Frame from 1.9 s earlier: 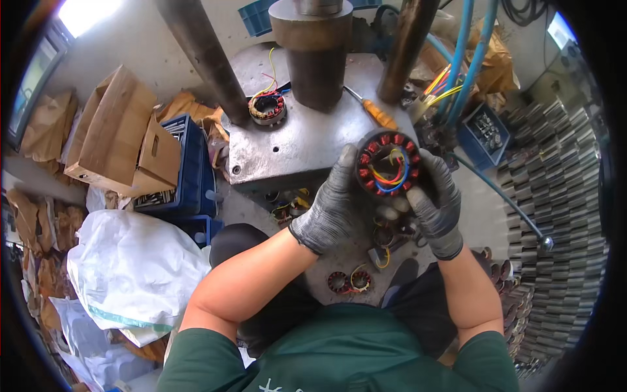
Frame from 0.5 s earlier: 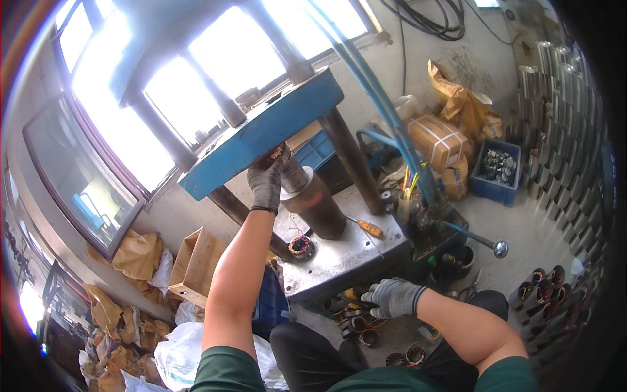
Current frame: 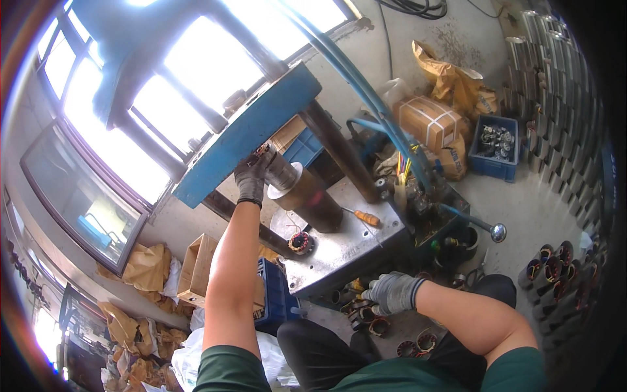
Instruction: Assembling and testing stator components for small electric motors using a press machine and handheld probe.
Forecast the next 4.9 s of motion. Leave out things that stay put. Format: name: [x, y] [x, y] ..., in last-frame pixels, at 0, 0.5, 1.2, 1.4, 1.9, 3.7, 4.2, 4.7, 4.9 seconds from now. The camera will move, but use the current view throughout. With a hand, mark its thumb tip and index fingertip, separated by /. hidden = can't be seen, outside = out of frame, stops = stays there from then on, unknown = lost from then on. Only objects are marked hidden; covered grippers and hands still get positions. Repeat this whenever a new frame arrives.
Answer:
stator with red windings: [258, 156] [261, 154] [262, 153] [264, 154] [273, 150] hidden hidden hidden hidden
slack white sack with green stripe: hidden hidden hidden hidden [289, 370] [289, 370] outside outside outside
left hand: [270, 154]/[261, 155] [273, 159]/[262, 157] [274, 164]/[261, 154] [275, 163]/[264, 155] [287, 275]/[281, 266] outside outside [331, 377]/[331, 374] [334, 351]/[334, 349]
right hand: [376, 310]/[369, 295] [375, 312]/[370, 302] [377, 315]/[370, 302] [380, 312]/[373, 298] [397, 289]/[385, 271] unknown

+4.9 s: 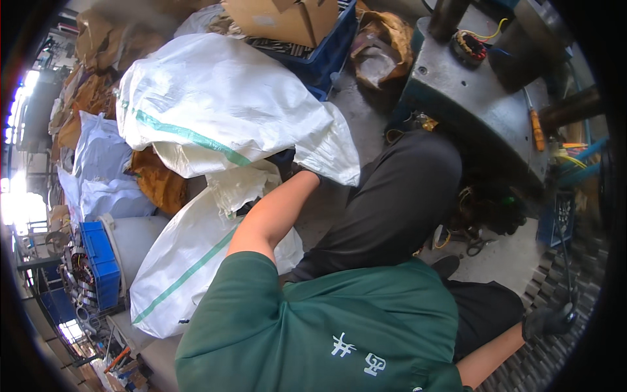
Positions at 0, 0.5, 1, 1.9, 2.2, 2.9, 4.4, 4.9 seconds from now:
full white sack with green stripe: [223, 106] [223, 106] [223, 106] [247, 87] [259, 95] [226, 98] stops
bunch of crumpled wrapping paper: hidden hidden hidden [336, 150] [319, 178] [344, 124] [350, 89] [340, 100]
left hand: [333, 159]/[333, 155] [329, 149]/[329, 143] [342, 134]/[342, 124] [347, 118]/[341, 107] [344, 137]/[344, 126] [309, 114]/[313, 108] [281, 231]/[279, 229] [263, 253]/[261, 244]
right hand: [572, 306]/[577, 295] [574, 305]/[589, 274] [350, 94]/[347, 83] [355, 110]/[353, 105] [358, 113]/[356, 107] [350, 99]/[343, 82] [354, 73]/[345, 60] [344, 78]/[344, 65]

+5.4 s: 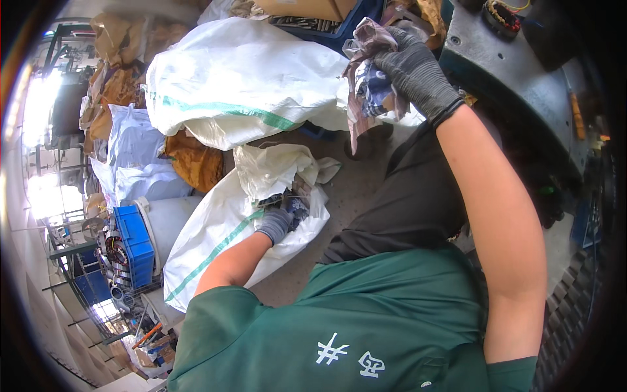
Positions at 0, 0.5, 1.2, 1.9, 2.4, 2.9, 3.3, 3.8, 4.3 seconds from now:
bunch of crumpled wrapping paper: [370, 76] [369, 71] [365, 79] [364, 82] [353, 126] [360, 73] stops
steel cylindrical sleeve: [294, 206] [319, 190] [355, 174] [352, 178] stops
steel cylindrical sleeve: hidden hidden hidden hidden hidden hidden hidden [300, 185] [329, 189]
left hand: [284, 220]/[287, 216] [307, 182]/[304, 172] [349, 166]/[342, 149] [342, 165]/[336, 155] [331, 104]/[329, 87] [305, 204]/[302, 185] [306, 198]/[310, 181] [283, 173]/[285, 167] [326, 175]/[328, 170]
right hand: [371, 52]/[370, 39] [373, 51]/[372, 39] [368, 60]/[366, 42] [363, 62]/[364, 46] [344, 121]/[327, 82] [364, 56]/[363, 32] [367, 62]/[363, 38] [360, 60]/[358, 34] [362, 62]/[359, 36]

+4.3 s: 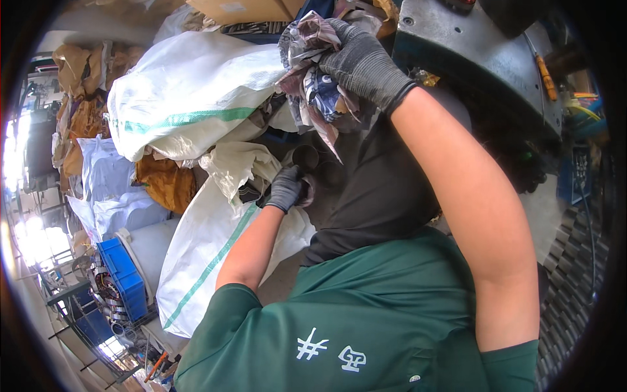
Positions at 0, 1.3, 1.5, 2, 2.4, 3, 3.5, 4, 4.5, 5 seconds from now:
full white sack with green stripe: [193, 95] [193, 95] [193, 95] [193, 95] [193, 95] [193, 95] [193, 95] [193, 95] [193, 95] [174, 102]
bunch of crumpled wrapping paper: [313, 73] [299, 86] [300, 82] [303, 81] [301, 79] [305, 72] [306, 75] [313, 82] [319, 114] [297, 191]
steel cylindrical sleeve: hidden hidden hidden hidden [263, 204] [306, 209] [316, 158] hidden hidden hidden
left hand: [298, 177]/[299, 172] [234, 192]/[230, 190] [235, 188]/[228, 187] [239, 192]/[235, 184] [250, 208]/[246, 191] [292, 217]/[296, 207] [319, 172]/[317, 163] [313, 158]/[312, 147] [324, 158]/[265, 100] [291, 155]/[301, 150]
right hand: [314, 58]/[309, 32] [303, 62]/[293, 40] [305, 60]/[297, 38] [308, 58]/[304, 36] [310, 59]/[303, 36] [310, 57]/[304, 37] [311, 60]/[304, 39] [314, 62]/[299, 44] [317, 106]/[298, 81] [314, 118]/[307, 94]

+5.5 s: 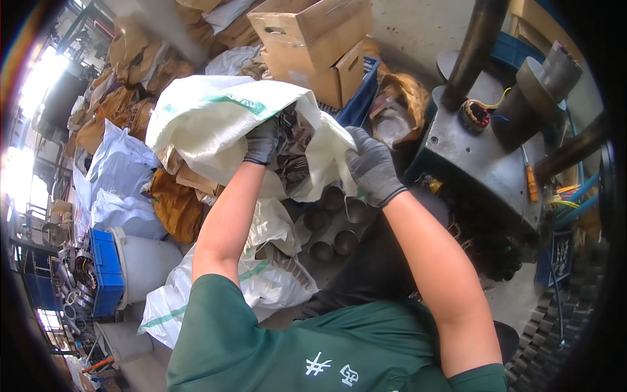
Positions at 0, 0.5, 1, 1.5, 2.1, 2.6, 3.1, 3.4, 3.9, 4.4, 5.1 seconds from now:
press lever with ball knob: [558, 302] [558, 302] [558, 302] [558, 302] [558, 302] [566, 289] [582, 252] [580, 255] [582, 261] [582, 263] [583, 266]
full white sack with green stripe: [225, 122] [262, 124] [278, 122] [325, 183] stops
steel cylindrical sleeve: [320, 253] [320, 253] [320, 253] [322, 248] [346, 217] [379, 114] [559, 112] [568, 79] [533, 22] [536, 12] hidden
left hand: [279, 111]/[276, 97] [321, 159]/[323, 147] [272, 131]/[264, 117] [331, 257]/[332, 236] [337, 237]/[330, 226] [317, 111]/[351, 89] [513, 59]/[518, 67] [536, 46]/[529, 41] [523, 13]/outside [528, 1]/outside unknown
right hand: [348, 153]/[345, 132] [356, 146]/[356, 129] [363, 162]/[361, 138] [383, 158]/[391, 132] unknown

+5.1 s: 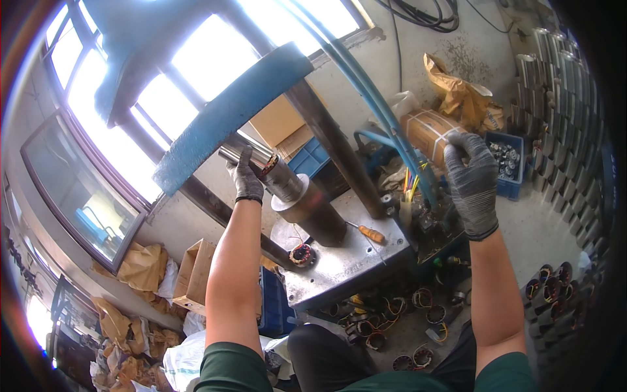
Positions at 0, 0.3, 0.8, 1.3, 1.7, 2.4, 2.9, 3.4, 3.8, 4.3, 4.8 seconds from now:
press lever with ball knob: [446, 198] [446, 201] [444, 211] [449, 230] [472, 255] [465, 258] [462, 256] [456, 248] [450, 210] [465, 263] [463, 259]
steel cylindrical sleeve: [245, 154] [250, 148] [255, 147] [263, 148] [269, 147] [269, 142] [268, 143] [273, 144] [271, 144] [272, 149] [271, 154]
left hand: [249, 147]/[236, 147] [256, 144]/[240, 140] [264, 148]/[243, 141] [287, 166]/[266, 162] [295, 167]/[275, 167] [292, 164]/[275, 160] [290, 166]/[275, 163] [296, 164]/[272, 158] [297, 166]/[268, 157] [299, 165]/[268, 157] [289, 167]/[270, 160]
right hand: [450, 145]/[451, 137] [449, 147]/[449, 139] [447, 155]/[447, 145] [469, 222]/[465, 212] [490, 305]/[498, 297] [492, 295]/[501, 295] [492, 292]/[500, 293] [495, 265]/[492, 256] [464, 156]/[461, 150] [487, 309]/[493, 304] [486, 303]/[496, 301]

